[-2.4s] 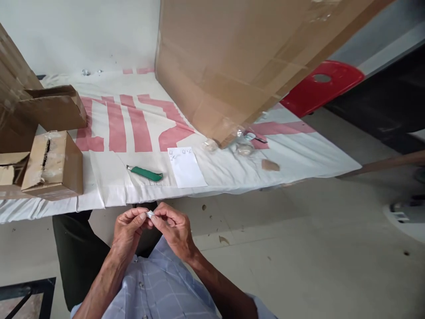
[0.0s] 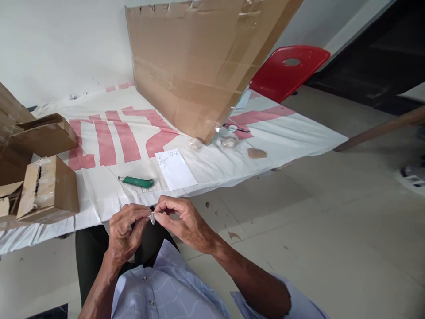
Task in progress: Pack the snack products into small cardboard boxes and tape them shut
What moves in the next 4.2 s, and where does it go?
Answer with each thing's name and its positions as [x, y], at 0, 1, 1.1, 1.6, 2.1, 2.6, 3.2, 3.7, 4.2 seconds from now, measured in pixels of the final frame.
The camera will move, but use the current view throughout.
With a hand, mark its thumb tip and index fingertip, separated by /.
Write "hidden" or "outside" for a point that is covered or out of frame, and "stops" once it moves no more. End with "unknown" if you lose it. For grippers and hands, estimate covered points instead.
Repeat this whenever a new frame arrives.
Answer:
small white sticker: [152, 217] [182, 179] [193, 165] [171, 157] [170, 156] [163, 156] stops
left hand: [147, 216]/[154, 218] [167, 190]/[171, 195] [163, 187]/[166, 191] [170, 197]/[177, 195] [166, 205]/[175, 202] [168, 205]/[175, 200] [168, 204]/[174, 202] stops
right hand: [155, 214]/[160, 222] [189, 183]/[186, 191] [196, 175]/[193, 182] [173, 159]/[175, 163] [174, 160]/[175, 162] [167, 160]/[167, 163] [168, 153]/[168, 153] [162, 166]/[163, 166] [165, 165]/[164, 166]

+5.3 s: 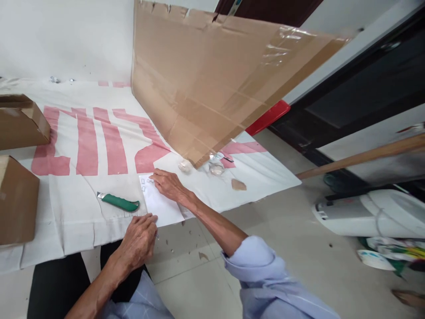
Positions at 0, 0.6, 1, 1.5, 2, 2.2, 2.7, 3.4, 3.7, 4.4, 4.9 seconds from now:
small cardboard box with torn seam: [17, 200] [17, 200] [17, 200] [17, 200] [17, 200] [17, 200] [17, 200] [17, 200] [17, 200] [86, 200] [99, 194]
small white sticker: hidden hidden [146, 217] [146, 217] [155, 217] [156, 213] [155, 216] [155, 187] [154, 188] hidden hidden
left hand: [153, 234]/[159, 237] [150, 225]/[154, 228] [148, 217]/[148, 221] [149, 219]/[146, 222] [156, 223]/[156, 218] [157, 222]/[157, 215] [160, 218]/[159, 223] [162, 250]/[161, 249] [153, 269]/[160, 270] [41, 230]/[49, 207] [47, 252]/[28, 230]
right hand: [156, 180]/[150, 183] [159, 197]/[153, 184] [156, 194]/[153, 193] [151, 186]/[151, 189] [159, 186]/[154, 188] [155, 217]/[155, 211] [156, 215]/[157, 221] [156, 188]/[155, 191] [155, 189]/[155, 189] [92, 182]/[93, 160] [102, 173]/[107, 155]

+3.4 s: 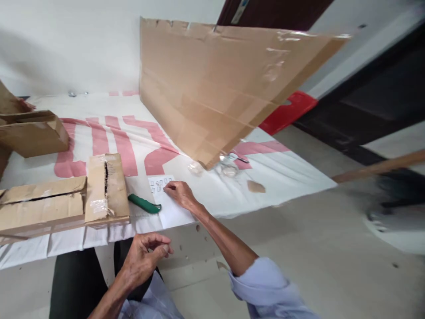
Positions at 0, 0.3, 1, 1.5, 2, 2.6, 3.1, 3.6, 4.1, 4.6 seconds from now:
green utility knife: [143, 204] [143, 204] [143, 204] [143, 204] [143, 204] [143, 204] [143, 204] [143, 204] [136, 210] [133, 201]
small cardboard box with torn seam: [106, 190] [106, 190] [100, 198] [112, 194] [104, 217] [80, 229] [78, 243] [78, 248] [76, 244] [69, 252]
left hand: [171, 246]/[170, 246] [162, 263]/[169, 264] [64, 224]/[70, 203] [70, 241]/[55, 220] [115, 242]/[67, 231] [78, 265]/[32, 241] [61, 285]/[26, 243] [52, 285]/[34, 250] [48, 284]/[48, 262] [35, 296]/[33, 277]
right hand: [165, 189]/[165, 193] [165, 191]/[164, 191] [106, 182]/[107, 163] [114, 175]/[118, 159] [119, 185]/[124, 182] [104, 205]/[105, 185] [103, 246]/[89, 230] [96, 257]/[95, 255] [135, 213]/[134, 207] [143, 207]/[135, 202]

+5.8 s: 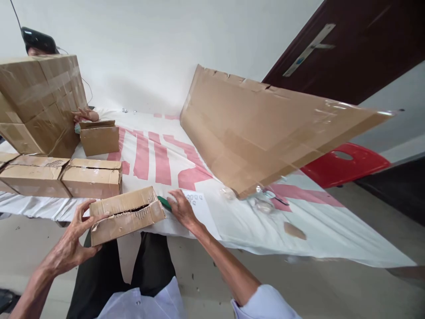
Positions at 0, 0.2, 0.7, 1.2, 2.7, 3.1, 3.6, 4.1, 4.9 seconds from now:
green utility knife: [165, 204] [168, 205] [173, 208] stops
small cardboard box with torn seam: [127, 215] [127, 216] [128, 226] [127, 220] [142, 205] [145, 205] stops
blue snack packet: hidden hidden [128, 225] [123, 221] [142, 149] [145, 144] [127, 124] [132, 154] [156, 144]
left hand: [96, 239]/[108, 216] [99, 239]/[110, 227] [98, 242]/[107, 206] [106, 240]/[99, 200] [122, 225]/[117, 185] [112, 223]/[120, 185] [118, 129]/[108, 130] [119, 145]/[117, 147] [136, 227]/[153, 186]
right hand: [168, 195]/[164, 194] [145, 219]/[142, 206] [142, 222]/[140, 228] [139, 212]/[140, 216] [151, 142]/[159, 150] [153, 137]/[156, 145] [159, 112]/[147, 122] [138, 150]/[143, 152] [168, 143]/[170, 143]

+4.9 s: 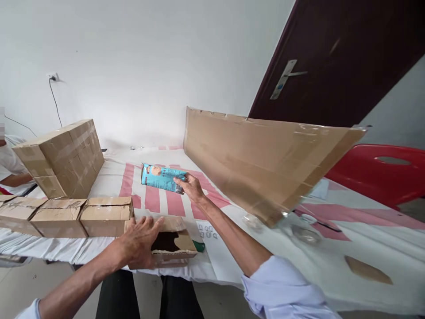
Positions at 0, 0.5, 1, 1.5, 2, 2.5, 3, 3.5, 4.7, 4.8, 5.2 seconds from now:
green utility knife: [199, 246] [199, 246] [199, 246] [199, 246] [199, 246] [187, 245] [186, 242] [175, 214] hidden hidden hidden
small cardboard box with torn seam: [161, 242] [136, 166] [117, 173] [117, 178] [119, 185] stops
small taped cardboard box: [107, 216] [107, 216] [107, 216] [113, 218] [138, 229] [146, 229] [144, 229] [142, 232] [144, 232] [144, 230] [144, 228]
blue snack packet: [163, 178] hidden hidden hidden [110, 174] stops
left hand: [152, 267]/[165, 220] [121, 177]/[135, 155] [110, 178]/[117, 164] [109, 188]/[107, 172] [115, 247]/[107, 208] [133, 257]/[119, 216] [141, 259]/[123, 221] [134, 260]/[116, 229] [136, 266]/[120, 228] [136, 265]/[122, 229] [135, 261]/[123, 231]

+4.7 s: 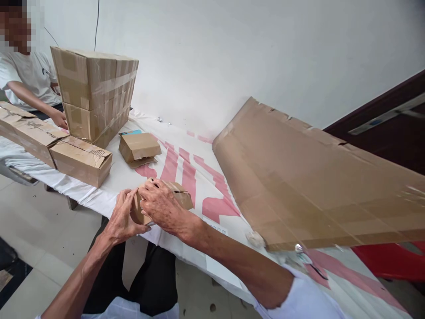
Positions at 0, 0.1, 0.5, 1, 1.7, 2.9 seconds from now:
small taped cardboard box: [163, 202] [163, 200] [163, 199] [149, 198] [137, 194] [146, 207]
small white sticker: hidden hidden hidden [217, 192] [229, 229] [226, 235]
left hand: [145, 227]/[141, 189] [146, 226]/[141, 191] [146, 223]/[143, 193] [135, 216]/[129, 185] [136, 211]/[124, 182] [134, 208]/[130, 195]
right hand: [142, 211]/[141, 206] [142, 209]/[140, 206] [141, 202]/[140, 205] [221, 190]/[220, 199] [231, 231]/[229, 236] [179, 210]/[176, 205]

